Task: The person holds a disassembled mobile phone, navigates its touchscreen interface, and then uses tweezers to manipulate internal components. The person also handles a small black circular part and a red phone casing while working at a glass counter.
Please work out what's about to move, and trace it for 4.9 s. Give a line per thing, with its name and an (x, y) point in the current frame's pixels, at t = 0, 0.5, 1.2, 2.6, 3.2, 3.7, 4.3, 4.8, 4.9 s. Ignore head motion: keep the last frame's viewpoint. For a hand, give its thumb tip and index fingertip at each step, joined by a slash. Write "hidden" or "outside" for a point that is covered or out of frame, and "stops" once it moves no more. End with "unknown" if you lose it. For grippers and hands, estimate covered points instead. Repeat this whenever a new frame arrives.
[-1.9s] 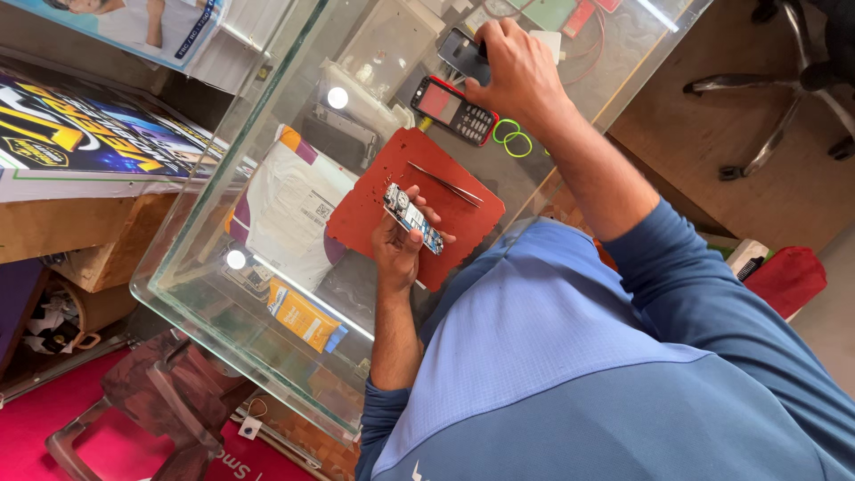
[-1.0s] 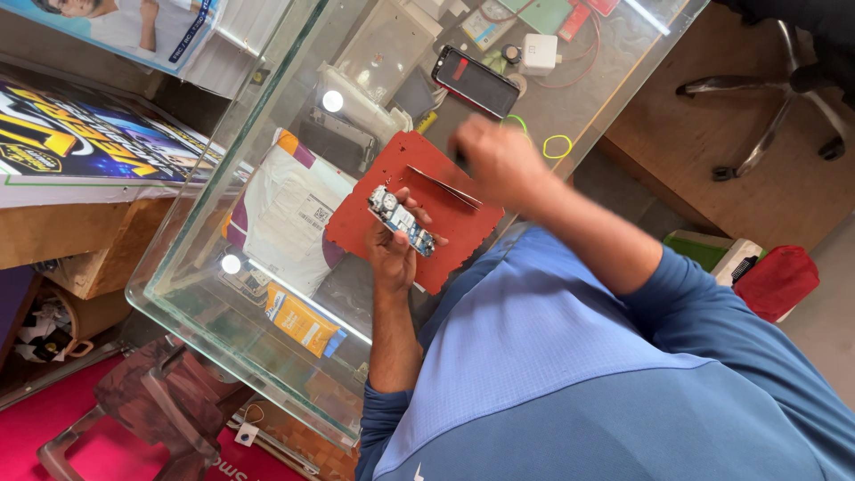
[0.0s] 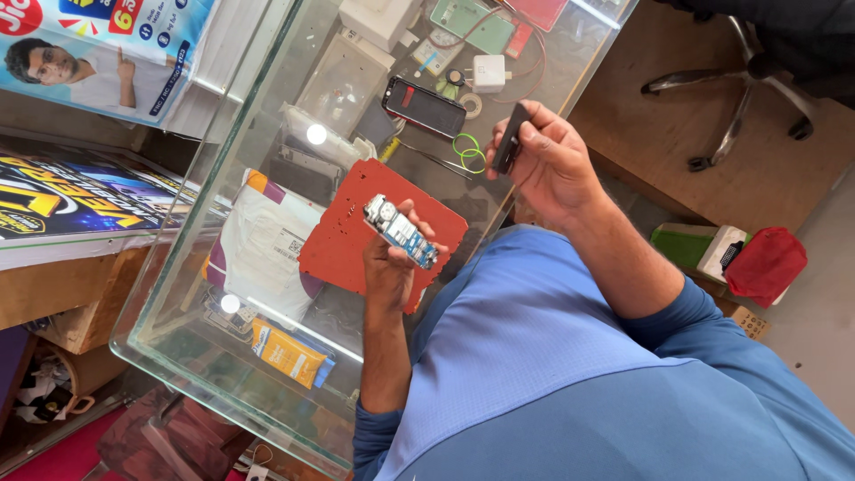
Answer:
phone circuit board with screen: (399, 231) (436, 199) (460, 188) (436, 214) (444, 212) (442, 199) (424, 187) (439, 185) (439, 185)
black phone battery: (510, 138) (490, 171) (512, 173) (447, 223) (456, 222) (455, 207) hidden hidden hidden
left hand: (396, 254)/(412, 207) (427, 218)/(447, 177) (444, 201)/(482, 180) (420, 224)/(453, 228) (435, 218)/(460, 234) (445, 223)/(466, 198) (439, 205)/(420, 181) (455, 205)/(432, 179) (455, 204)/(428, 177)
right hand: (530, 130)/(516, 115) (503, 172)/(498, 139) (529, 176)/(520, 133) (471, 276)/(447, 222) (469, 267)/(457, 216) (472, 256)/(460, 191) (471, 209)/(459, 183) (467, 199)/(468, 194) (468, 199)/(467, 194)

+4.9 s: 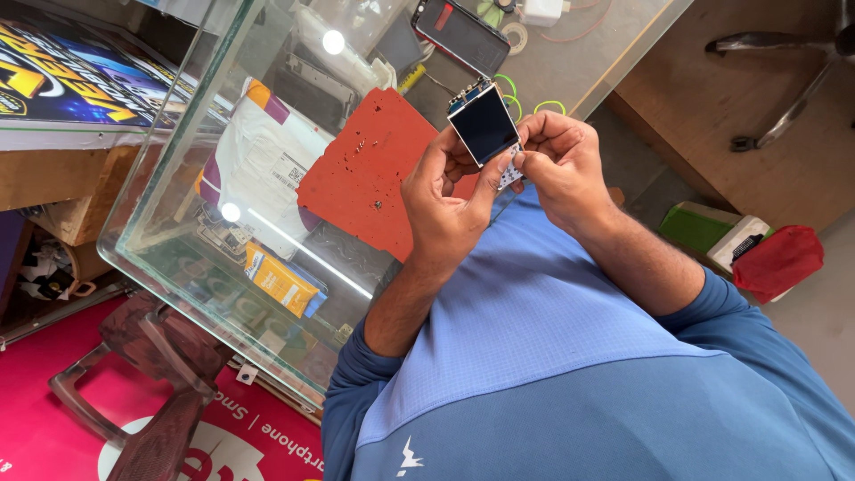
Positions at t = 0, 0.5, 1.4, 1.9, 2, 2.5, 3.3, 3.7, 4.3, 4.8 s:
phone circuit board with screen: (488, 132) (489, 132) (482, 140) (475, 136) (473, 136) (473, 138) (480, 150) (474, 154) stops
left hand: (503, 159)/(478, 121) (506, 162)/(476, 118) (500, 164)/(472, 135) (490, 162)/(461, 131) (488, 161)/(460, 130) (488, 166)/(460, 133) (497, 187)/(461, 149) (489, 185)/(456, 154) (485, 191)/(454, 161) (485, 192)/(453, 159)
right hand: (516, 153)/(515, 147) (514, 150)/(514, 146) (509, 158)/(510, 154) (511, 163)/(504, 149) (510, 164)/(503, 149) (505, 168)/(503, 158) (507, 173)/(514, 168) (503, 180)/(513, 176) (502, 186)/(509, 180) (505, 189)/(509, 181)

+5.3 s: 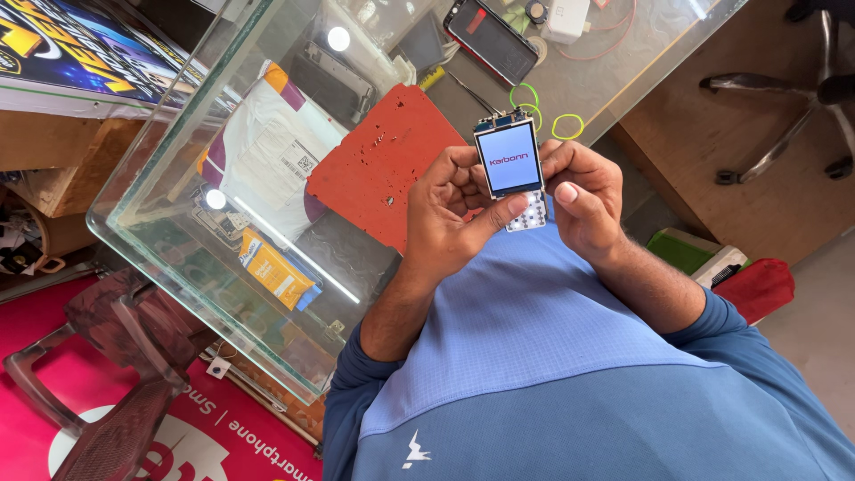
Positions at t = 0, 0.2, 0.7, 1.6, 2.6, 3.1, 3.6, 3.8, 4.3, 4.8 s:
phone circuit board with screen: (510, 168) (509, 166) (496, 155) (505, 150) (499, 150) (497, 149) (481, 151) (443, 143) (399, 151) (464, 142)
black phone battery: hidden hidden hidden hidden hidden hidden hidden (451, 147) (411, 164) hidden
left hand: (520, 200)/(496, 159) (519, 198)/(494, 159) (508, 187)/(482, 150) (501, 192)/(485, 135) (493, 185)/(483, 137) (506, 191)/(481, 134) (490, 183)/(474, 141) (430, 168)/(451, 123) (390, 179)/(417, 132) (475, 166)/(456, 133)
right hand: (566, 191)/(542, 180) (567, 191)/(541, 182) (519, 195)/(521, 183) (522, 187)/(530, 180) (516, 188)/(529, 182) (518, 183)/(524, 179) (533, 188)/(517, 163) (576, 169)/(534, 129) (567, 175)/(528, 139) (517, 183)/(503, 158)

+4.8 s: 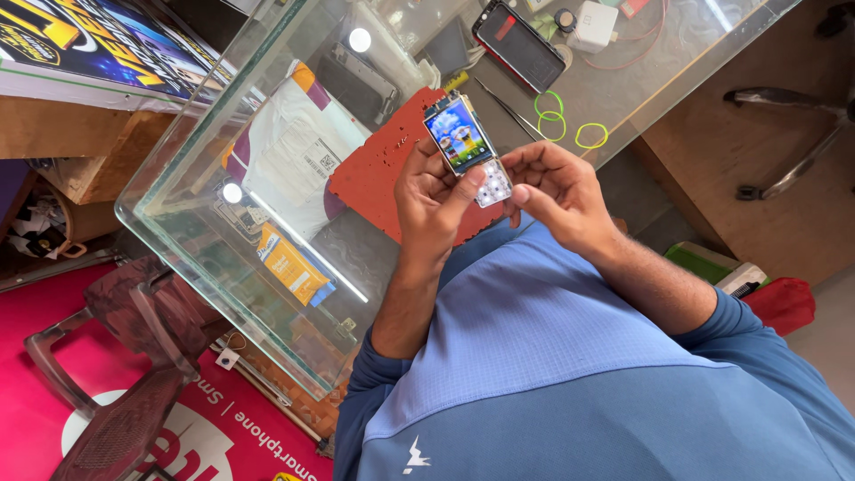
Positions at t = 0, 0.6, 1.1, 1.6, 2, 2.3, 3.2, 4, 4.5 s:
phone circuit board with screen: (466, 147) (482, 154) (484, 152) (477, 161) (479, 159) (479, 157) (488, 157) (500, 160) (499, 157)
left hand: (476, 172)/(459, 139) (494, 183)/(468, 142) (489, 189)/(465, 135) (487, 189)/(464, 144) (489, 188)/(467, 143) (487, 188)/(463, 135) (493, 186)/(471, 145) (505, 191)/(482, 147) (501, 194)/(481, 147)
right hand: (517, 189)/(505, 164) (503, 189)/(507, 182) (503, 191)/(508, 183) (495, 196)/(503, 187) (498, 195)/(506, 187) (498, 196)/(506, 188) (508, 188)/(514, 178) (515, 184)/(509, 176) (514, 181)/(517, 177)

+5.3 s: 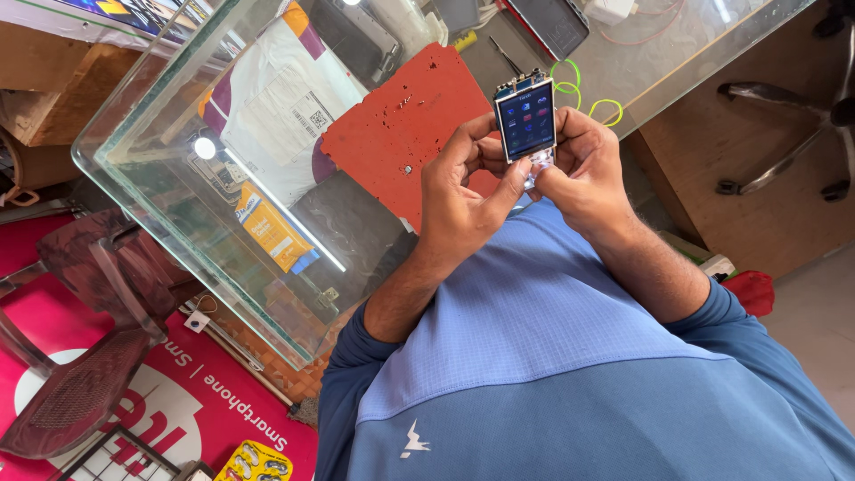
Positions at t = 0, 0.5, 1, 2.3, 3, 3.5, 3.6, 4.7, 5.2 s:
left hand: (528, 163)/(510, 113) (530, 163)/(511, 112) (524, 165)/(512, 117) (511, 166)/(497, 109) (512, 164)/(498, 107) (512, 166)/(498, 106) (510, 166)/(497, 106) (514, 156)/(495, 106) (520, 157)/(501, 110)

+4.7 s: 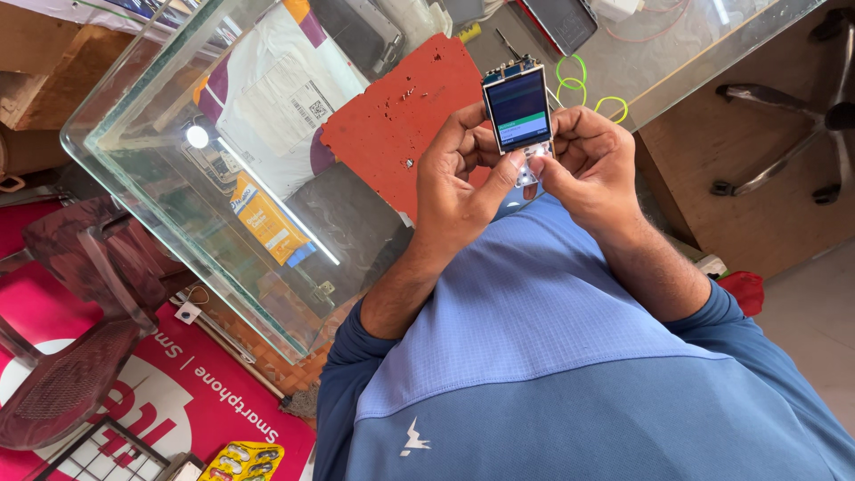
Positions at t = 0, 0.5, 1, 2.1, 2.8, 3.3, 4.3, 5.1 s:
phone circuit board with screen: (520, 120) (528, 123) (535, 126) (527, 122) (528, 123) (529, 122) (533, 126) (537, 131)
left hand: (519, 153)/(502, 102) (526, 155)/(508, 107) (530, 157)/(516, 109) (525, 158)/(508, 108) (527, 155)/(511, 105) (526, 157)/(510, 106) (528, 161)/(514, 113) (529, 169)/(514, 120)

